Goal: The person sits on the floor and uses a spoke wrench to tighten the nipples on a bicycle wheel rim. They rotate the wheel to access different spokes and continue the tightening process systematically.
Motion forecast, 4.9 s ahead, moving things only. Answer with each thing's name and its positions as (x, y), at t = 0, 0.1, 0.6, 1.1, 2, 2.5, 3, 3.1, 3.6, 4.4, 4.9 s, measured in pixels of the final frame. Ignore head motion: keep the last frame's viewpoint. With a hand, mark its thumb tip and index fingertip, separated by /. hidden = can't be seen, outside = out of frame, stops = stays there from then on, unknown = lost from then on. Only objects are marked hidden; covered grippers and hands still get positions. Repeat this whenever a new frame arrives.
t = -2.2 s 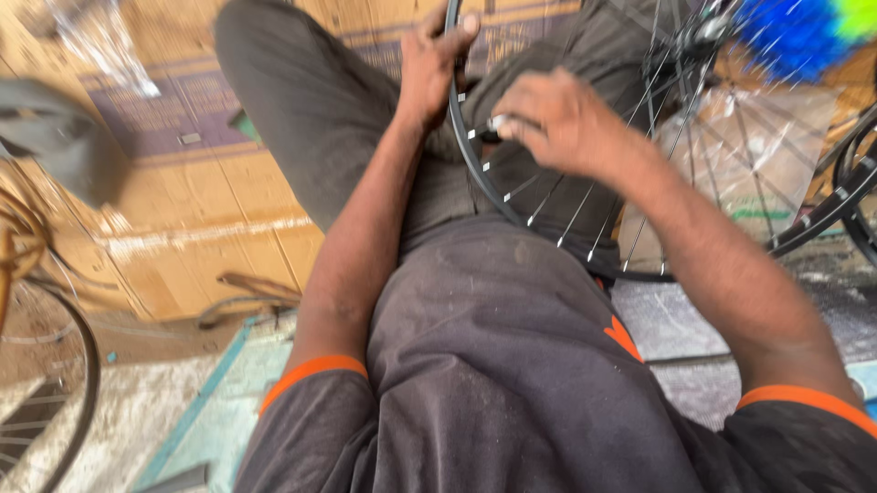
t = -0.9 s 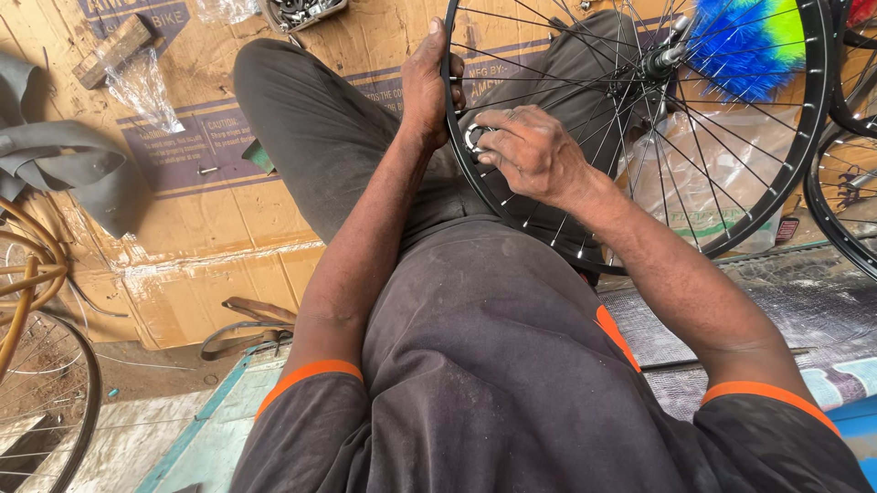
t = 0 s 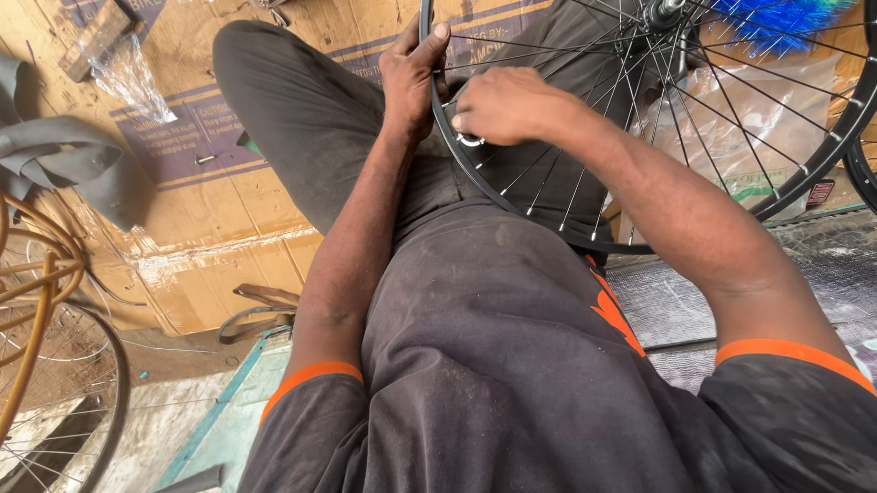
round silver spoke wrench: (470, 134) (471, 131) (477, 86) (460, 99) (455, 41) (460, 40) (467, 14) (472, 18) (454, 21) (462, 42) (462, 41)
left hand: (443, 24)/(449, 16) (441, 22)/(448, 17) (435, 22)/(440, 9) (423, 14)/(444, 14) (429, 17)/(448, 21) (436, 5)/(464, 26) (448, 8)/(458, 9) (439, 6)/(459, 14) (424, 15)/(455, 12) (434, 39)/(451, 31) (440, 34)/(456, 39)
right hand: (458, 119)/(467, 117) (462, 119)/(475, 121) (483, 103)/(485, 85) (462, 103)/(458, 90) (454, 22)/(466, 11) (459, 53)/(461, 16) (466, 1)/outside (464, 34)/outside (453, 0)/(473, 8) (466, 28)/(479, 16) (456, 39)/(462, 29)

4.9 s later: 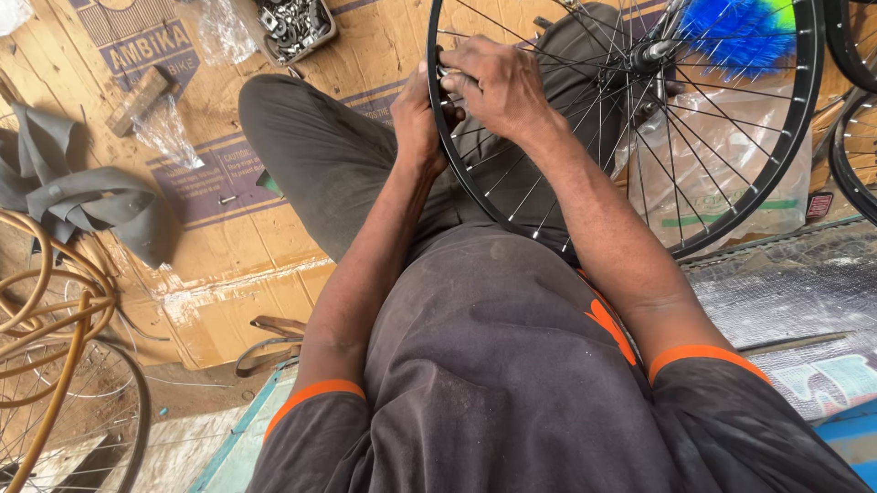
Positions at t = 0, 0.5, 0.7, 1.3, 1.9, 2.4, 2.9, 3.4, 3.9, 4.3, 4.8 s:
round silver spoke wrench: (449, 74) (442, 71) (440, 71) (485, 137) (460, 146) (454, 153) (460, 145) (469, 141) (463, 144) (445, 83) (455, 128)
left hand: (431, 70)/(447, 73) (419, 76)/(438, 74) (418, 74)/(437, 79) (435, 66)/(438, 58) (437, 80)/(441, 94) (432, 83)/(435, 100) (433, 78)/(437, 87) (434, 78)/(439, 75) (435, 71)/(441, 73) (420, 34)/(436, 59) (420, 48)/(438, 49)
right hand: (444, 73)/(449, 64) (432, 76)/(450, 66) (437, 82)/(450, 73) (491, 143)/(486, 126) (462, 150)/(454, 142) (452, 139)/(468, 142) (468, 166)/(450, 133) (477, 150)/(476, 132) (463, 158)/(455, 135) (455, 88)/(459, 72) (470, 132)/(463, 121)

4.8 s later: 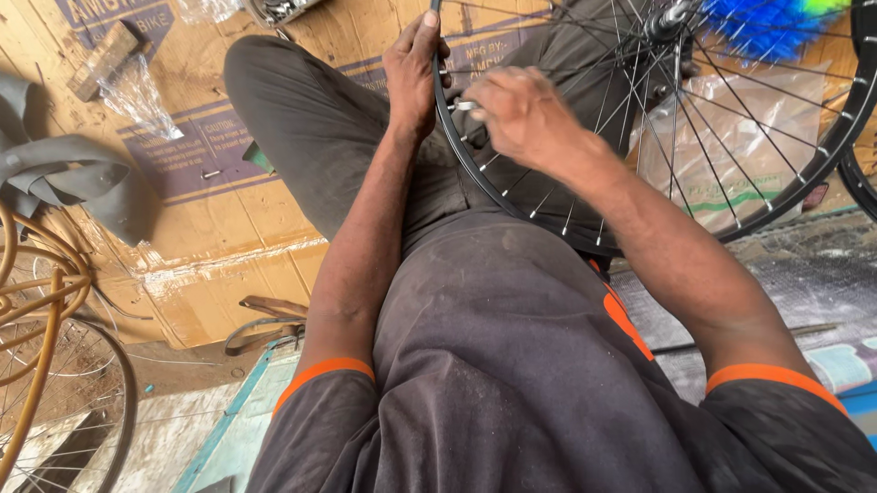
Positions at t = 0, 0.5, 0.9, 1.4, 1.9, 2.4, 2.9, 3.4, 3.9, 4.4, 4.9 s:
black spoked bicycle wheel: (652, 38) (643, 33) (641, 30) (650, 37) (651, 42) (651, 42) (636, 28) stops
round silver spoke wrench: (466, 105) (457, 113) (454, 115) (455, 92) (512, 135) (458, 110) (442, 113) (453, 108) (473, 87) (453, 91) (449, 47)
left hand: (429, 15)/(447, 18) (440, 32)/(441, 14) (438, 37)/(436, 22) outside/(441, 16) (436, 29)/(450, 62) (414, 11)/(437, 38) (403, 24)/(428, 51) (411, 24)/(432, 53) (413, 28)/(432, 61) (412, 35)/(438, 43) (418, 33)/(450, 41)
right hand: (482, 110)/(475, 97) (457, 114)/(463, 100) (449, 88)/(469, 90) (453, 115)/(466, 95) (514, 143)/(519, 126) (458, 111)/(456, 99) (441, 95)/(457, 92) (461, 121)/(450, 94) (465, 101)/(470, 90) (461, 88)/(453, 79) (448, 43)/(450, 30)

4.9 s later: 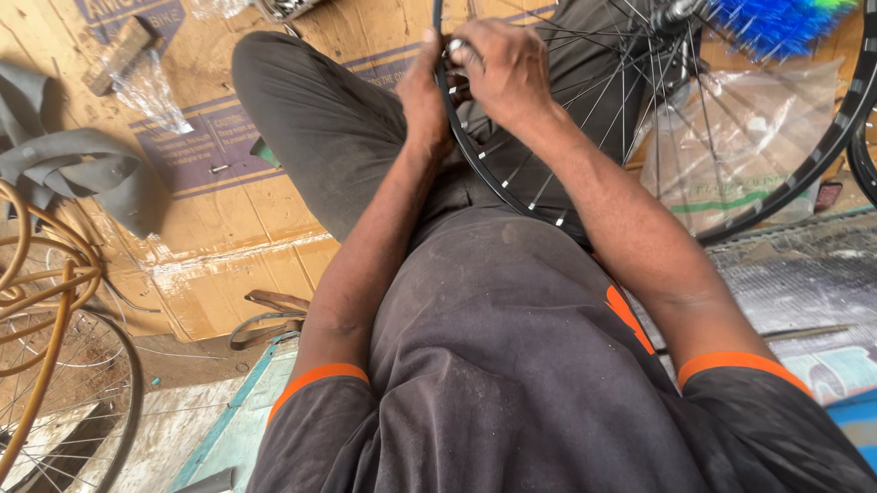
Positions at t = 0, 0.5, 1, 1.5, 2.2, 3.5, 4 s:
black spoked bicycle wheel: (655, 27) (655, 30) (659, 40) (659, 34) (661, 38) (675, 42) (676, 43)
round silver spoke wrench: (458, 48) (459, 20) (461, 30) (461, 37) (472, 22) (474, 29) (486, 12)
left hand: (427, 33)/(459, 41) (427, 29)/(466, 28) (435, 26)/(463, 46) (432, 24)/(461, 56) (430, 27)/(464, 49) (441, 26)/(463, 21) outside
right hand: (457, 44)/(459, 30) (462, 20)/(463, 16) (464, 13)/(472, 11) (457, 44)/(471, 35) (470, 11)/(478, 2) (498, 24)/(488, 1) (488, 16)/(496, 3)

